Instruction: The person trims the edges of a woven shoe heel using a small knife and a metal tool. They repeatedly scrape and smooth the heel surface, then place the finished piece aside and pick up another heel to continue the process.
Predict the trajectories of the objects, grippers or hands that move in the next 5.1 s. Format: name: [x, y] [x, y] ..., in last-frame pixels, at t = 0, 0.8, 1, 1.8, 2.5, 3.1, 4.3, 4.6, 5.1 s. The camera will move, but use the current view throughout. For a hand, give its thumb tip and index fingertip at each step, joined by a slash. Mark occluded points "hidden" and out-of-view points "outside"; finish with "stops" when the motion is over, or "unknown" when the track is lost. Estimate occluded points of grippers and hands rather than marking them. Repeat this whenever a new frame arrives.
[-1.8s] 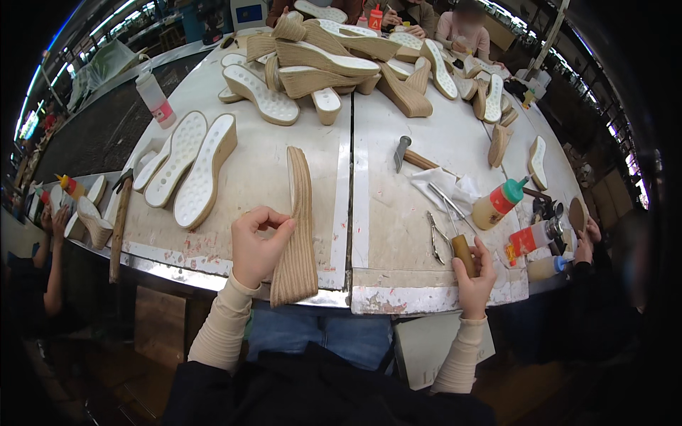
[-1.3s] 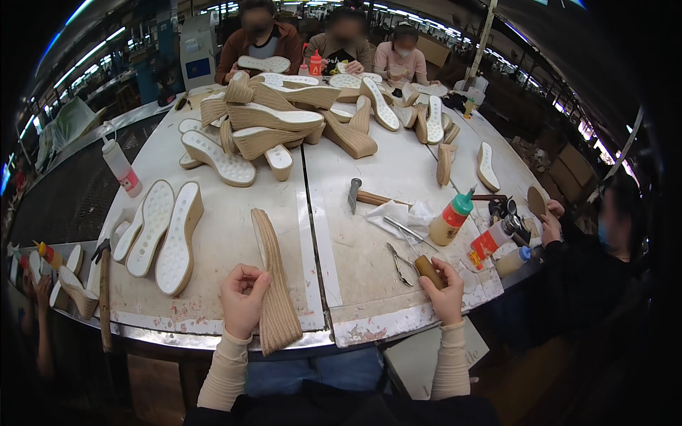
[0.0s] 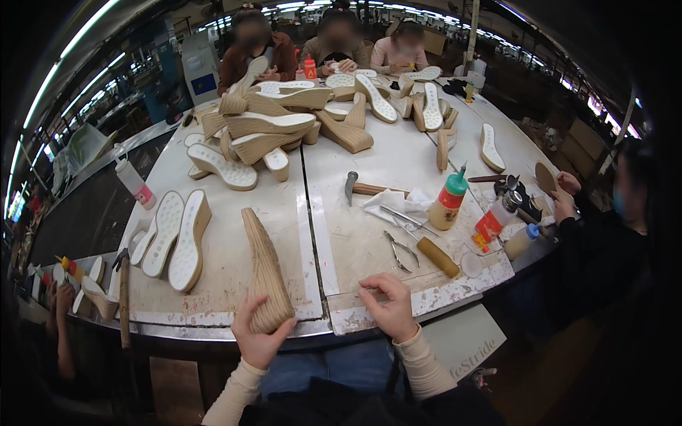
woven wedge sole: [267, 277] [252, 227] [255, 217] [179, 96] [234, 102] stops
left hand: [289, 321]/[256, 290] [188, 249]/[231, 228] [196, 237]/[232, 219] [197, 109]/[173, 104] [263, 90]/[246, 77] [319, 206]/[318, 200] [318, 198]/[317, 197] stops
right hand: [364, 288]/[366, 283] [366, 296]/[365, 291] [364, 300]/[363, 295] [351, 317]/[353, 313] [356, 304]/[355, 300] [353, 297]/[353, 293] [369, 126]/[379, 120] [353, 121]/[367, 110] [359, 122]/[365, 114]

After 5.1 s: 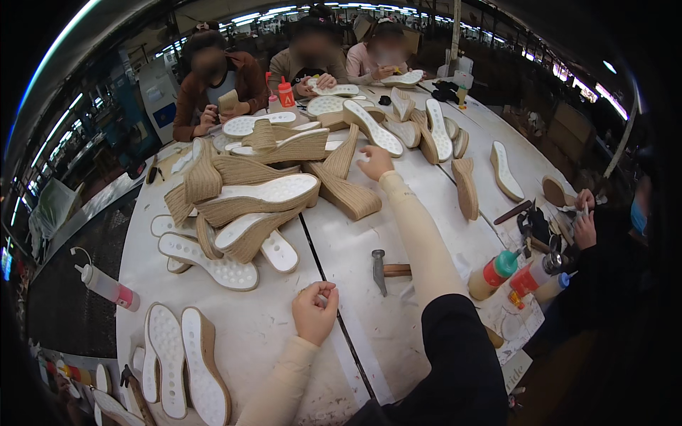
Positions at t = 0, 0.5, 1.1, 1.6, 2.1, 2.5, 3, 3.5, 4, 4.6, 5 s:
pair of woven wedge soles: [417, 136] [417, 136] [418, 150] [404, 197] [348, 235] [182, 357] [193, 365] stops
woven wedge sole: [466, 187] [466, 187] [466, 187] [466, 187] [466, 187] [466, 187] [466, 187] [475, 185] [435, 112] [407, 127] [404, 135]
left hand: [335, 291]/[332, 289] [332, 301]/[329, 297] [334, 289]/[331, 287] [346, 287]/[342, 279] [368, 292]/[365, 283] [369, 298]/[367, 287] [353, 294]/[351, 285] [340, 290]/[336, 283] [339, 299]/[335, 295] [337, 312]/[334, 309] [335, 311]/[331, 308]
right hand: [358, 163]/[362, 151] [411, 149]/[416, 132] [415, 164]/[413, 162] [405, 223]/[402, 206] [417, 274]/[432, 238] [233, 388]/[200, 365] [261, 396]/[227, 370] [453, 184]/[479, 173] [432, 125]/[443, 123] [405, 147]/[421, 146] [409, 146]/[424, 142]

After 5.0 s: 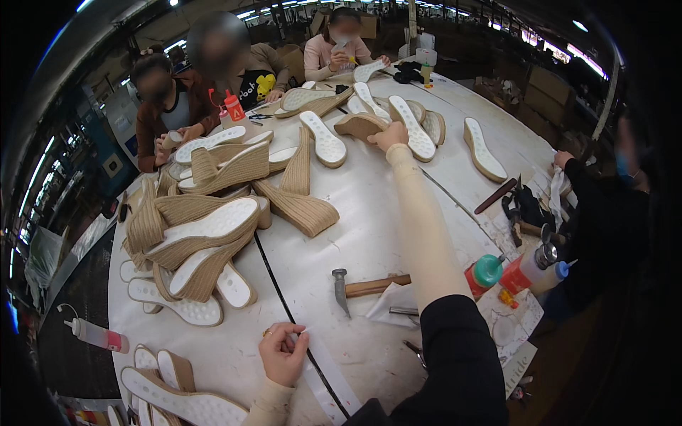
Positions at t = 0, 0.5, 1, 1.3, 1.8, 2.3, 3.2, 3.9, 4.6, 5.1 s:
woven wedge sole: [362, 128] [391, 129] [365, 130] [367, 131] [378, 121] [385, 126] [386, 130] [219, 391] [212, 402] [212, 402]
woven wedge sole: [411, 128] [411, 128] [411, 128] [405, 124] [401, 113] [394, 107] [389, 107] [178, 422] outside outside
woven wedge sole: [371, 102] [371, 102] [371, 102] [373, 116] [368, 96] [379, 95] [357, 110] [155, 345] [240, 367] [240, 367]
left hand: [305, 336]/[301, 333] [307, 337]/[303, 334] [306, 338]/[302, 335] [305, 341]/[301, 338] [306, 338]/[302, 336] [308, 338]/[304, 335] [321, 308]/[320, 306] [376, 344]/[366, 331] [283, 322]/[268, 304] [250, 333]/[268, 307]
right hand: [370, 139]/[387, 131] [403, 132]/[412, 127] [376, 152]/[386, 137] [377, 151]/[390, 117] [393, 127]/[401, 123] [391, 137]/[405, 131] [403, 131]/[419, 126] [268, 403]/[267, 382] outside/[228, 398] [439, 399]/[440, 384]

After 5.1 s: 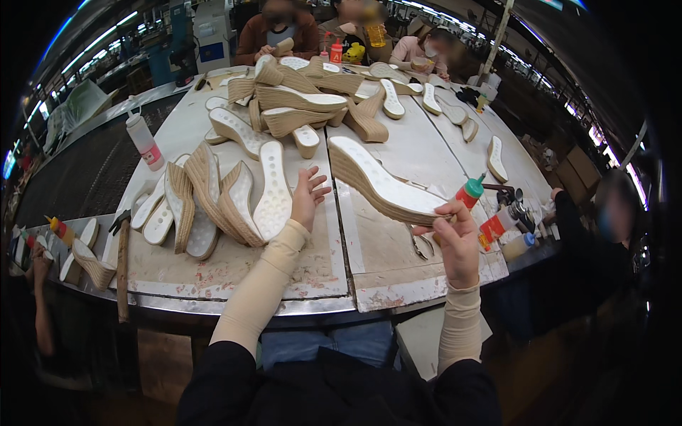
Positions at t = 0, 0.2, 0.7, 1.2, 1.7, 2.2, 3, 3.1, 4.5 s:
wooden-handled knife tool: [449, 248] [449, 248] [449, 248] [441, 236] [431, 272] [358, 323] [350, 325] [351, 325] [347, 319]
woven wedge sole: [386, 186] [394, 227] [349, 209] [331, 211] [330, 218] [343, 233] [333, 232] [332, 231] [332, 223]
left hand: [301, 169]/[316, 168] [309, 167]/[321, 155] [345, 198]/[360, 202] [314, 174]/[341, 194] [310, 179]/[334, 197] [327, 192]/[349, 209] [316, 192]/[339, 209] [315, 191]/[339, 209] [308, 188]/[335, 203]
right hand: [434, 224]/[436, 212] [453, 236]/[457, 231] [380, 182]/[366, 136] [445, 242]/[452, 234] [412, 287]/[423, 266] [356, 335]/[356, 308] [342, 332]/[351, 306] [342, 332]/[352, 305] [336, 322]/[348, 297]

